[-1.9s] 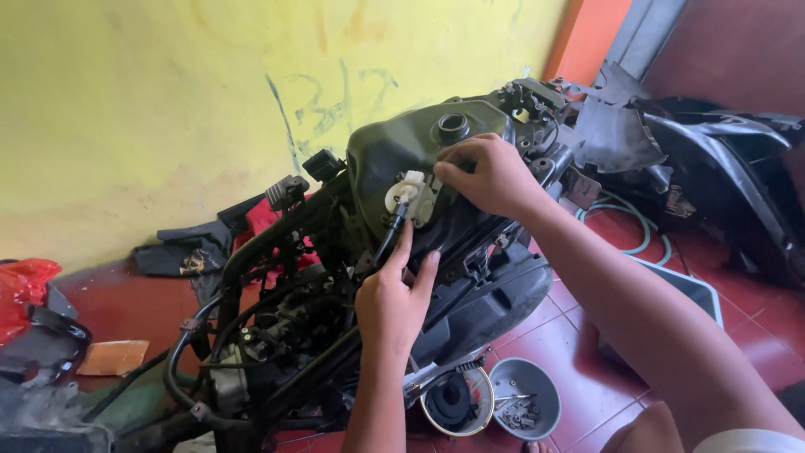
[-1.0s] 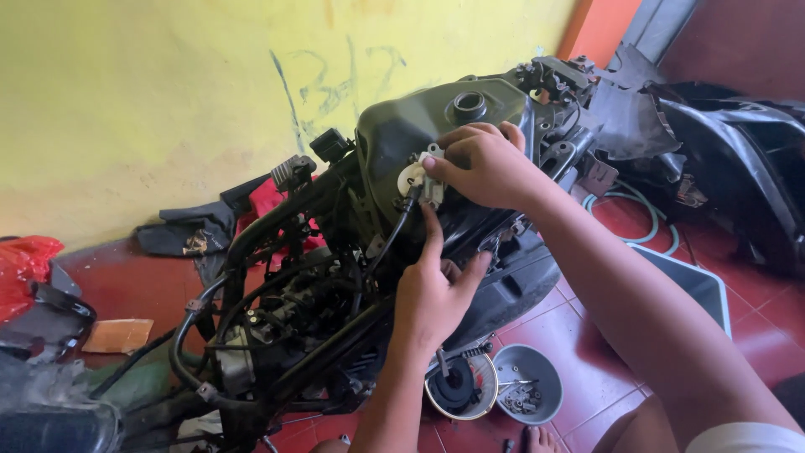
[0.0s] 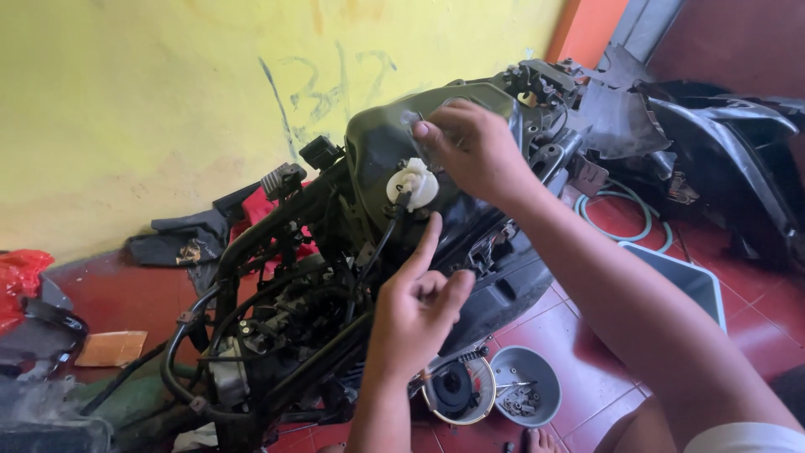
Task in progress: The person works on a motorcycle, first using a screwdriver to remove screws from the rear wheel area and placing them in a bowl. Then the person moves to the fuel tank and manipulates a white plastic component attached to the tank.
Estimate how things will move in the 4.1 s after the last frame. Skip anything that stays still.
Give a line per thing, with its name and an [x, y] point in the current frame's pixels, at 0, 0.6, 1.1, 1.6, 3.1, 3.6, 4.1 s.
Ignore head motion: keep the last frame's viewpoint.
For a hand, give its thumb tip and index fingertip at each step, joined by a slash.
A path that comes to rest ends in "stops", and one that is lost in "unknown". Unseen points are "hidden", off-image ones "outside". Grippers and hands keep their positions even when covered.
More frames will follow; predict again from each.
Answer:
metal retaining plate: [420, 136] [378, 148] [361, 178] [373, 187] [372, 177] [380, 178] [387, 181]
screwdriver: [426, 380] [336, 341] [334, 310] [345, 295] [333, 287] stops
left hand: [466, 277]/[434, 215] [319, 239]/[312, 214] [341, 203]/[332, 193] [371, 202]/[368, 197] [355, 192]/[365, 205] [364, 192]/[372, 200] [370, 195]/[370, 194]
right hand: [414, 131]/[421, 138] [373, 180]/[351, 156] [365, 172]/[345, 171] [362, 179]/[346, 181] [377, 150]/[369, 148] [385, 152]/[376, 147] [386, 154]/[384, 148]

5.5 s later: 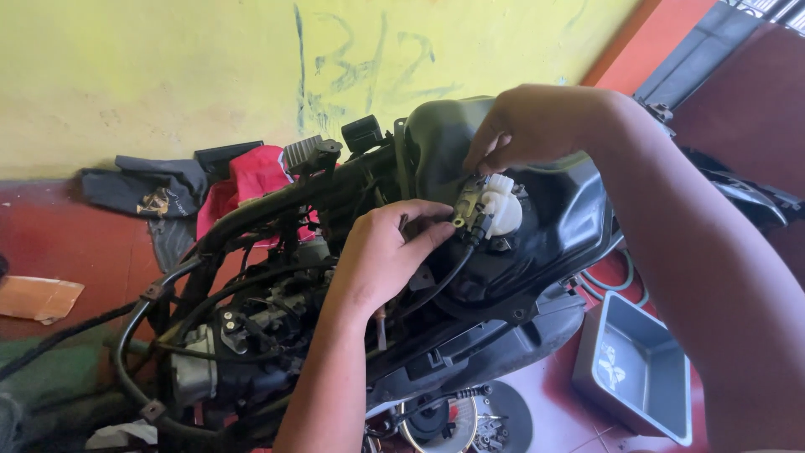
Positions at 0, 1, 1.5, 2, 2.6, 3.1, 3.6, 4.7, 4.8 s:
screwdriver: [381, 325] [395, 334] [394, 338] [392, 338] hidden hidden hidden [334, 249] [337, 249]
left hand: [449, 224]/[449, 210] [454, 229]/[447, 212] [458, 227]/[443, 210] [458, 227]/[444, 208] [455, 229]/[448, 208] [459, 235]/[449, 211] [453, 235]/[444, 210] [453, 242]/[455, 235] [457, 245]/[453, 237]
right hand: [479, 173]/[465, 169] [457, 138]/[500, 167] [469, 188]/[472, 170] [485, 213]/[484, 195] [475, 203]/[469, 205] [478, 209]/[471, 205] [473, 262]/[491, 176] [489, 210]/[482, 177] [488, 212]/[482, 178]

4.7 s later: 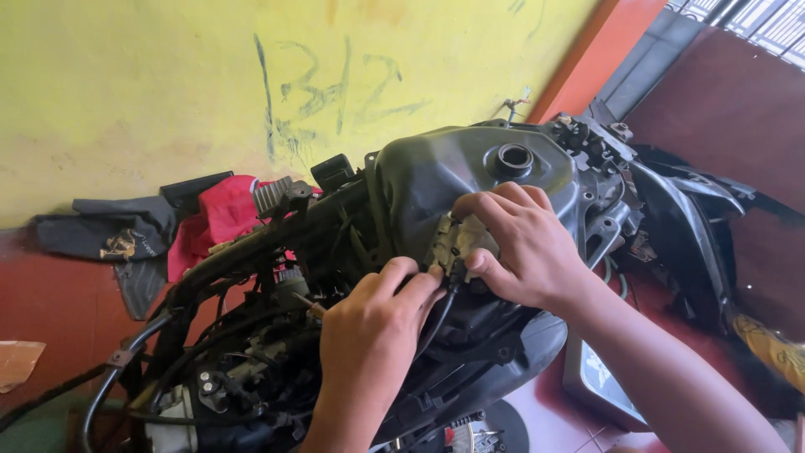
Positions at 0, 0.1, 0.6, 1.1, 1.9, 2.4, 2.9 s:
left hand: [435, 287]/[436, 279] [439, 289]/[435, 281] [443, 289]/[442, 284] [441, 296]/[432, 294] [439, 286]/[419, 258] stops
right hand: [468, 261]/[458, 216] [467, 262]/[458, 217] [468, 249]/[455, 230] [461, 241]/[459, 235] [428, 230]/[433, 213] [432, 230]/[442, 209] [437, 211]/[428, 203]

